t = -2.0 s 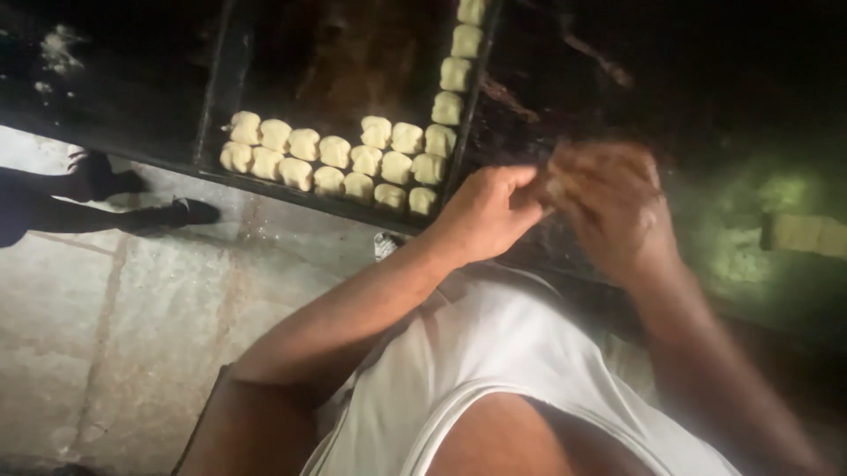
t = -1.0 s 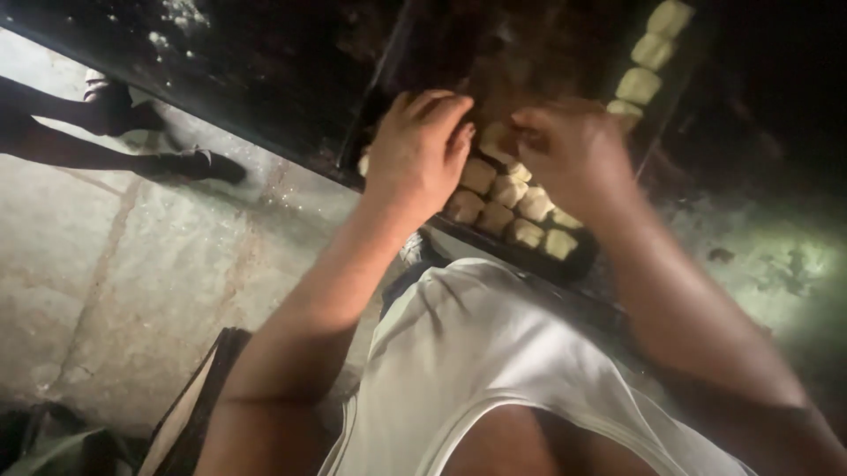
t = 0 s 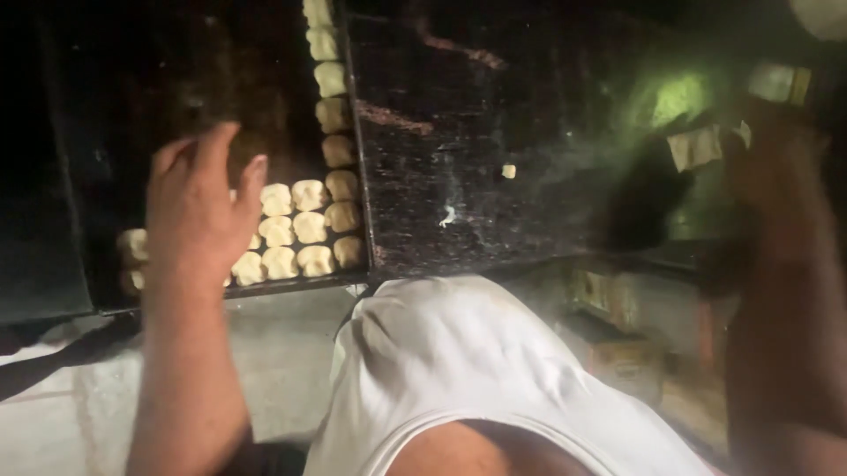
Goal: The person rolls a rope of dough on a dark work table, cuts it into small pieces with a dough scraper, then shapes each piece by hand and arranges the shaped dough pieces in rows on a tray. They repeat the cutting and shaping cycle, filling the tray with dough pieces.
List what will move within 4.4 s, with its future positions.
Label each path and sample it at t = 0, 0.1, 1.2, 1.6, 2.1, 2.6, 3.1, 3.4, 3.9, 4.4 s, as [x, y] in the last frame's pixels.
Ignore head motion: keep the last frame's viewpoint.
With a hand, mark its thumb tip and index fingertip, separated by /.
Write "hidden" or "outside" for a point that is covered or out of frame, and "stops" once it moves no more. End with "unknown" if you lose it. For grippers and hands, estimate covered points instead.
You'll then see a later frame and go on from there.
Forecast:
pale dough piece: [736, 136] [707, 146] [478, 192] [490, 207] [472, 199] [452, 190] [405, 185] [415, 175] [458, 191] [452, 194]
small dough scrap: [508, 171] [508, 171] [508, 171] [508, 171] [508, 171] [508, 171] [467, 188] hidden hidden hidden
left hand: [263, 169]/[240, 140] [327, 163]/[311, 131] [480, 219]/[462, 223] [456, 221]/[436, 226] [463, 224]/[443, 192] [455, 201]/[456, 180] [399, 191]/[390, 161] [411, 187]/[414, 167] [442, 205]/[443, 201] [326, 207]/[306, 165]
right hand: [660, 144]/[667, 133] [675, 160]/[693, 148] [492, 189]/[486, 175] [520, 195]/[534, 184] [479, 186]/[478, 170] [478, 220]/[485, 217] [469, 165]/[468, 154] [444, 205]/[438, 188] [446, 187]/[431, 178] [466, 171]/[465, 167]

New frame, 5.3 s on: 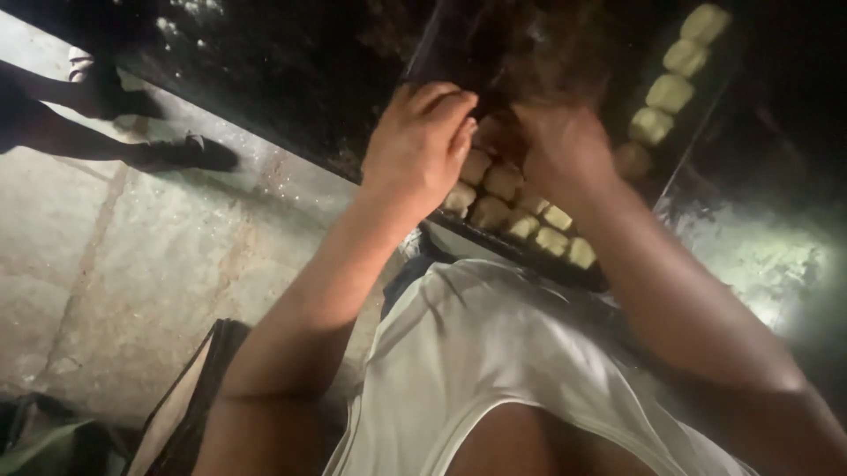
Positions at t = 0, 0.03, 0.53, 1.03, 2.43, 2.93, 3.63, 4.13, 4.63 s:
pale dough piece: [487, 132] [465, 70] stops
pale dough piece: hidden hidden hidden [809, 322] hidden [683, 201] [680, 233] [712, 239] [669, 225]
small dough scrap: [749, 278] [752, 279] [819, 292] [819, 292] hidden hidden hidden hidden hidden
left hand: [466, 123]/[471, 97] [468, 127]/[475, 100] [477, 127]/[495, 116] [587, 175]/[605, 142] [548, 176]/[556, 154] [667, 203]/[675, 193] [671, 207]/[672, 224] [699, 269]/[685, 249] [633, 235]/[601, 234]
right hand: [538, 139]/[519, 101] [534, 140]/[523, 96] [759, 261]/[762, 247] [828, 331]/[825, 326] outside [692, 249]/[708, 238] [656, 263]/[676, 246] [695, 247]/[700, 221] [804, 276]/[808, 272]

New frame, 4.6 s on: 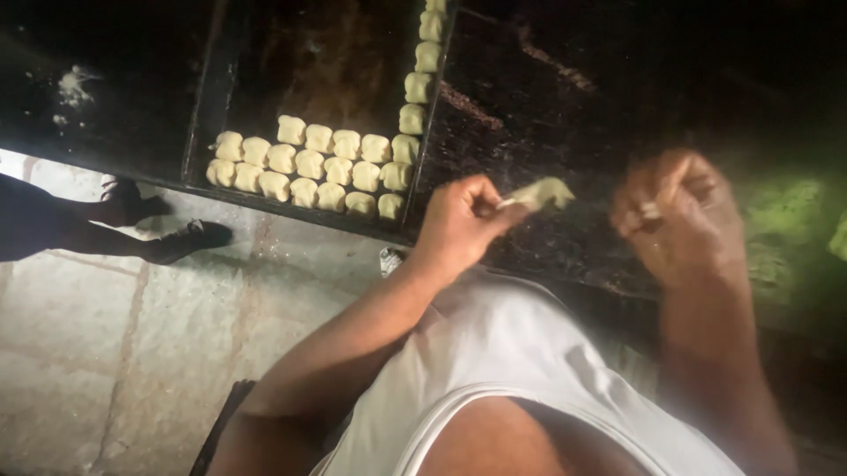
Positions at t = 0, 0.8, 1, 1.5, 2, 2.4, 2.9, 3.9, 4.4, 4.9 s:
pale dough piece: [540, 196] [549, 206] [551, 196] [526, 207] [534, 207] [418, 156] [332, 145] stops
yellow-handled dough scraper: outside outside outside outside outside outside outside outside [779, 175] [687, 167]
small dough scrap: hidden hidden hidden hidden hidden hidden hidden [626, 210] [626, 210] [518, 102]
left hand: [528, 212]/[504, 219] [545, 215]/[560, 198] [552, 213]/[564, 200] [525, 208]/[514, 161] [347, 166]/[338, 134] [261, 192]/[242, 164] [324, 181]/[328, 167] [340, 148]/[347, 133] [587, 228]/[589, 200] [482, 129]/[498, 100]
right hand: [659, 204]/[661, 200] [555, 232]/[571, 214] [547, 239]/[560, 219] [536, 209]/[536, 183] [542, 203]/[550, 187] [435, 152]/[445, 131] [387, 129]/[376, 114] [709, 241]/[724, 230] unknown

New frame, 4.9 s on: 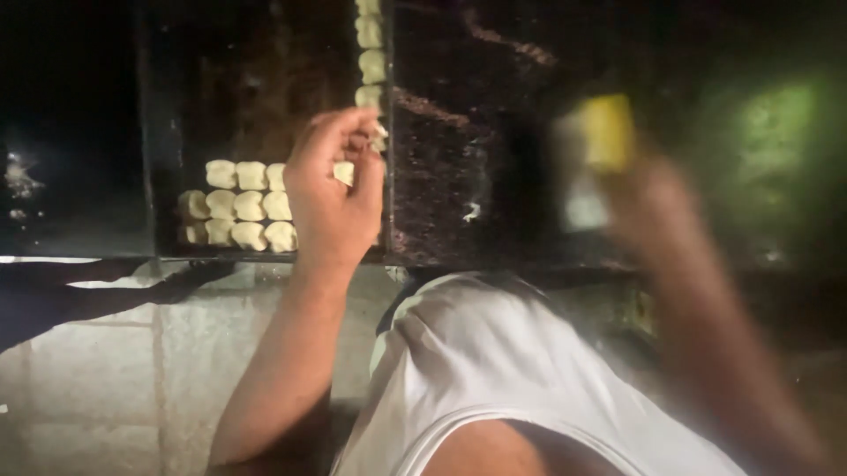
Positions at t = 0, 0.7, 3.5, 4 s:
yellow-handled dough scraper: [593, 159] [529, 207] hidden hidden
left hand: [374, 150]/[379, 117] [497, 240]/[506, 231] [346, 260]/[327, 248] [317, 251]/[301, 240]
right hand: [608, 178]/[646, 147] [564, 217]/[555, 197] [538, 13]/outside [436, 271]/[406, 225]

